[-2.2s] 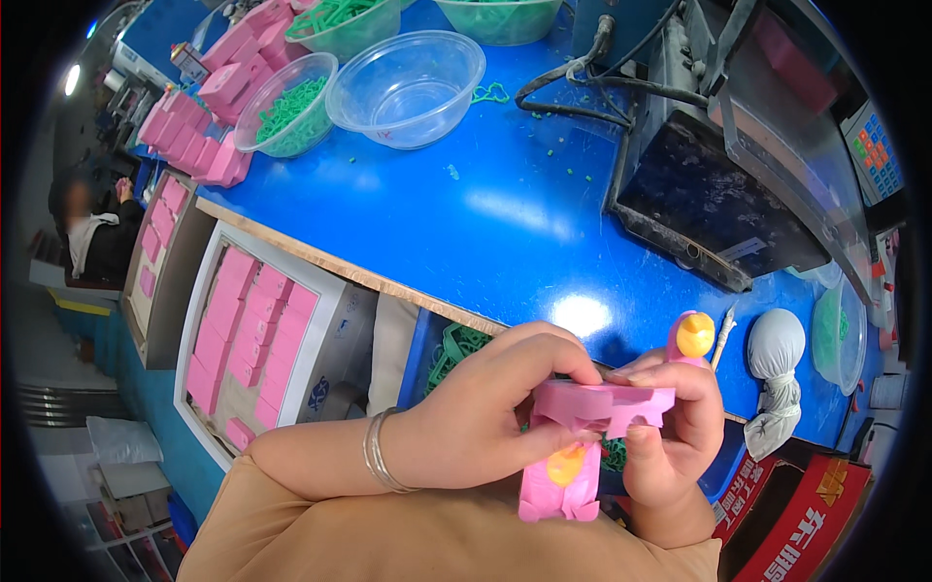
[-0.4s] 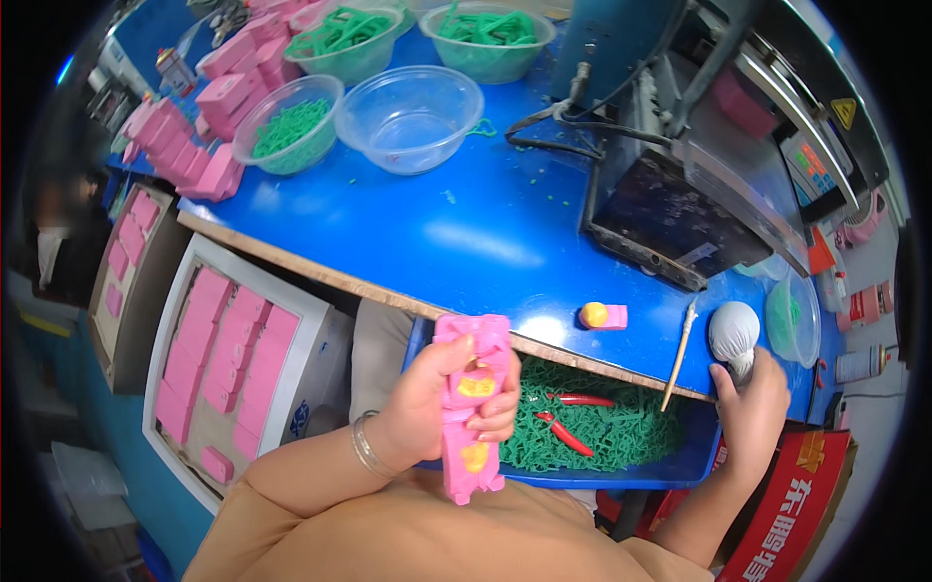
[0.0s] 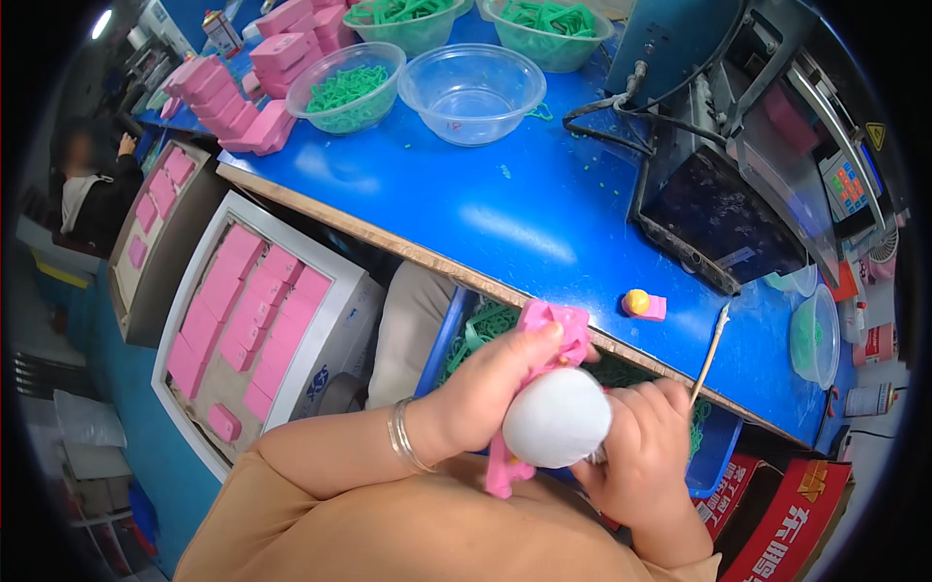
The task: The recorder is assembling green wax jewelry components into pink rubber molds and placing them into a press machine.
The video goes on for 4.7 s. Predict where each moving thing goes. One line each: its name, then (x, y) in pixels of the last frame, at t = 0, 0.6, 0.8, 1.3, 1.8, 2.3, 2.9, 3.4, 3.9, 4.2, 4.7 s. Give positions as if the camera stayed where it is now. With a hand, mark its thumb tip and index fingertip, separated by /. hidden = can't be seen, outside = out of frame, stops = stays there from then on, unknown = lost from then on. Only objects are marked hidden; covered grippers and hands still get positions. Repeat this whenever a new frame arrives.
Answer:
pink rubber mold: (542, 364) (522, 407) (546, 417) (589, 426) (571, 399) (572, 401) (559, 446) (564, 442) (586, 416) (568, 442) (567, 438)
pink and yellow mold insert: (642, 304) (642, 304) (642, 304) (642, 304) (648, 309) (599, 388) (595, 421) hidden hidden hidden hidden
gray cloth powder pouch: (562, 420) (774, 358) (758, 343) stops
left hand: (543, 315)/(580, 339) (544, 326)/(599, 365) (566, 362)/(614, 360) (572, 419)/(595, 372) (542, 398)/(566, 363) (541, 403)/(581, 365) (554, 449)/(577, 409) (566, 445)/(589, 396) (572, 418)/(572, 376) (574, 418)/(583, 373) (583, 411)/(578, 375)
right hand: (621, 442)/(630, 409) (751, 383)/(770, 367) (692, 402)/(746, 355) (590, 413)/(618, 381) (664, 333)/(680, 311) (616, 420)/(624, 387) (601, 385)/(613, 399) (578, 395)/(617, 402) (583, 411)/(602, 372) (555, 445)/(544, 406) (550, 451)/(544, 419)

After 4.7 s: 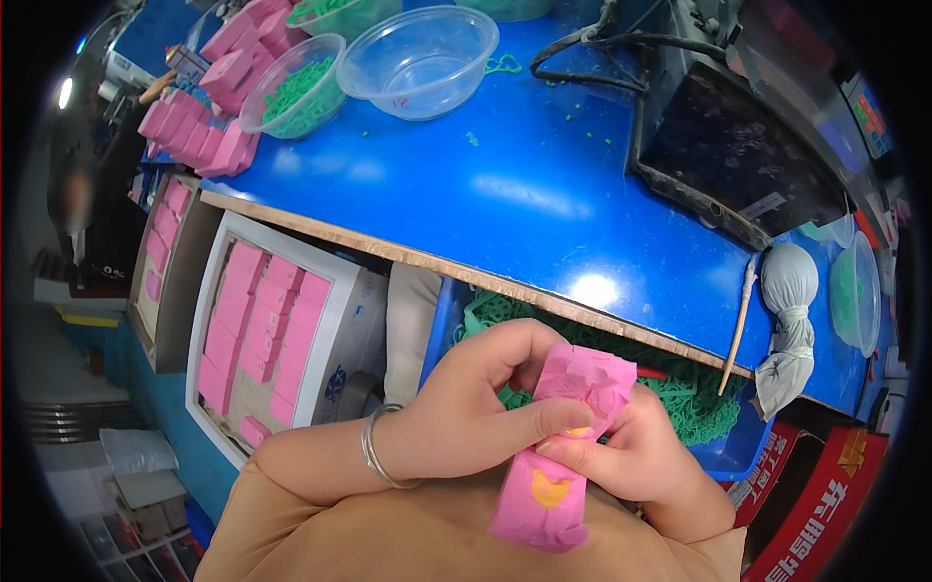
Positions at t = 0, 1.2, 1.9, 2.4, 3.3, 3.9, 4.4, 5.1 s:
pink rubber mold: (562, 439) (586, 384) (594, 408) (598, 405) (605, 400) (631, 400) (452, 305) (518, 366)
clear plastic plate: (798, 95) (798, 95) (798, 95) (798, 95) (798, 95) (798, 95) (798, 95) (653, 348)
pink rubber mold: (798, 38) (798, 38) (798, 38) (798, 38) (798, 38) (798, 38) (798, 38) (710, 365)
left hand: (577, 410)/(574, 365) (572, 422)/(599, 347) (569, 431)/(604, 369) (583, 450)/(629, 334) (578, 443)/(606, 320) (590, 421)/(636, 367) (422, 339)/(516, 260) (584, 444)/(506, 198)
right hand: (544, 454)/(539, 418) (606, 418)/(649, 359) (575, 434)/(622, 365) (651, 346)/(576, 337) (659, 343)/(564, 350) (585, 433)/(597, 339) (888, 256)/(822, 210) (704, 471)/(652, 411)

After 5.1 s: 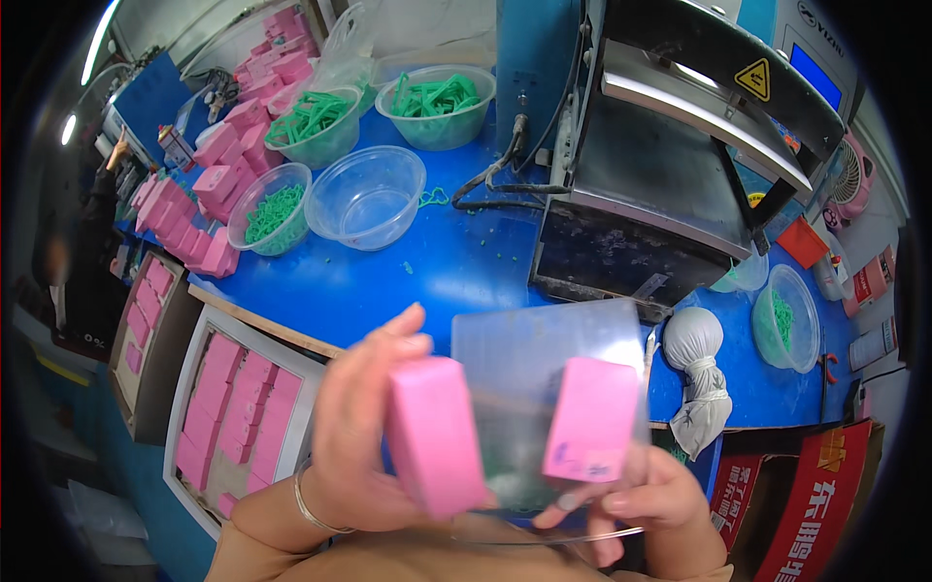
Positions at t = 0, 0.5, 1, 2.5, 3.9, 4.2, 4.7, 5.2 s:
pink rubber mold: (435, 434) (391, 304) (529, 423) (665, 122) hidden hidden hidden hidden
clear plastic plate: (546, 415) (558, 384) (548, 397) (664, 186) (651, 195) stops
pink rubber mold: (591, 420) (421, 325) (389, 307) (402, 312) (409, 314) (307, 388) (192, 460) (190, 461)
left hand: (487, 484)/(401, 332) (427, 354)/(374, 257) (505, 458)/(523, 448) (426, 343)/(399, 281) (423, 345)/(382, 267) (334, 403)/(292, 364) (233, 473)/(200, 451) (241, 496)/(212, 470)
right hand: (614, 504)/(560, 464) (594, 470)/(564, 406) (535, 496)/(505, 468) (777, 264)/(723, 252) (723, 235)/(684, 267) (614, 407)/(621, 405) (646, 369)/(645, 356) (557, 392)/(561, 378)

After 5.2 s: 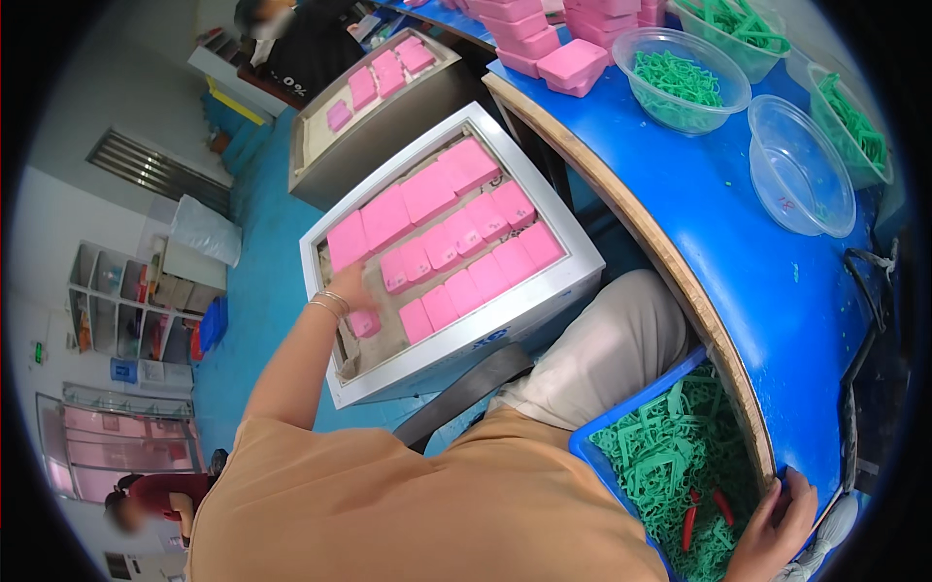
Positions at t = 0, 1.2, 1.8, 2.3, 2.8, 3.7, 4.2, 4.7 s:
pink rubber mold: (363, 320) (722, 519) (703, 497) (745, 490) (719, 537) (740, 477) (725, 484) (735, 489)
pink and yellow mold insert: hidden hidden (777, 568) (797, 483) stops
green wax ring: hidden hidden hidden hidden hidden (758, 468) (730, 514) (737, 500)
left hand: (379, 304)/(366, 261) outside/(780, 539) (744, 538)/(758, 487) (731, 533)/(773, 469) (706, 548)/(775, 516) (786, 381)/(806, 416) (773, 410)/(784, 397) (789, 406)/(790, 425)
right hand: (778, 480)/(790, 473) (756, 541)/(747, 516) (794, 562)/(756, 563) (788, 506)/(796, 517) (715, 560)/(755, 527) (678, 545)/(736, 513) (725, 522)/(744, 512) (753, 514)/(759, 503)

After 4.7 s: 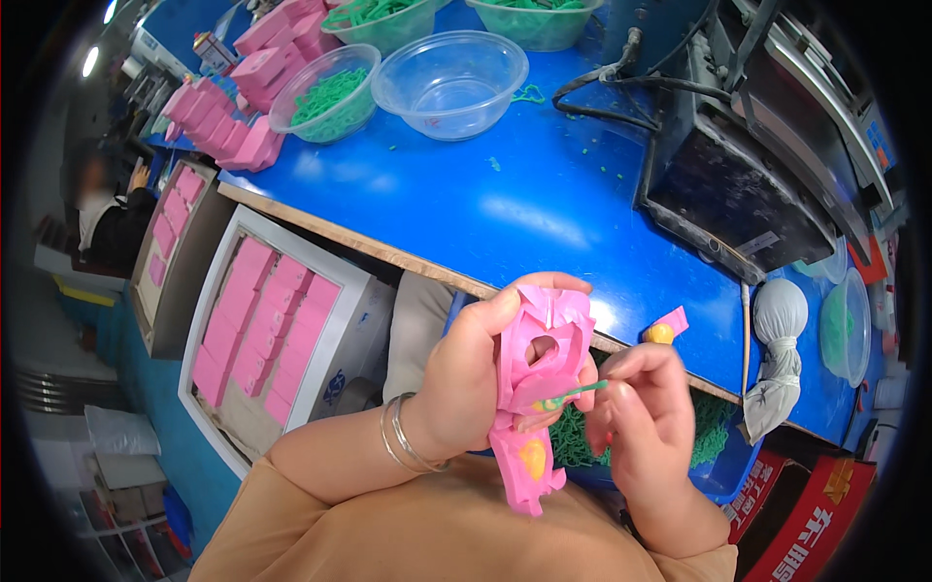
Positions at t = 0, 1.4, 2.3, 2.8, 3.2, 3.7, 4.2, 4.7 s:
pink rubber mold: (539, 390) (548, 409) (552, 408) (517, 253) (528, 228) stops
green wax ring: (568, 396) hidden (572, 420) (656, 340) (622, 340) (592, 367) (600, 427) (602, 393)
left hand: (516, 282)/(585, 290) (571, 356)/(579, 298) (565, 371)/(568, 289) (546, 285)/(496, 190) (594, 385)/(597, 315) (586, 396)/(601, 378) (591, 419)/(609, 406) (588, 416)/(600, 401)
right hand: (603, 397)/(605, 381) (575, 427)/(570, 400) (580, 426)/(588, 403) (670, 371)/(660, 330) (641, 385)/(649, 317) (600, 407)/(602, 391) (581, 392)/(566, 429) (619, 405)/(617, 384)

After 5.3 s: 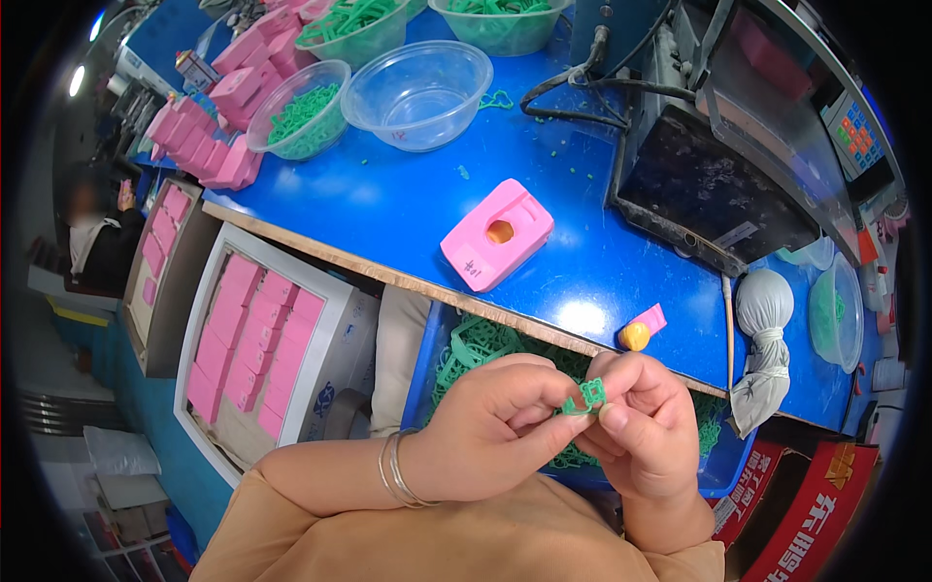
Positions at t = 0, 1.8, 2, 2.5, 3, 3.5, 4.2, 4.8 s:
right hand: (607, 414)/(604, 396) (600, 410)/(598, 397) (595, 411)/(599, 395) (589, 417)/(596, 395) (593, 421)/(595, 398) (603, 413)/(599, 396) (608, 401)/(600, 385) (613, 383)/(601, 388)

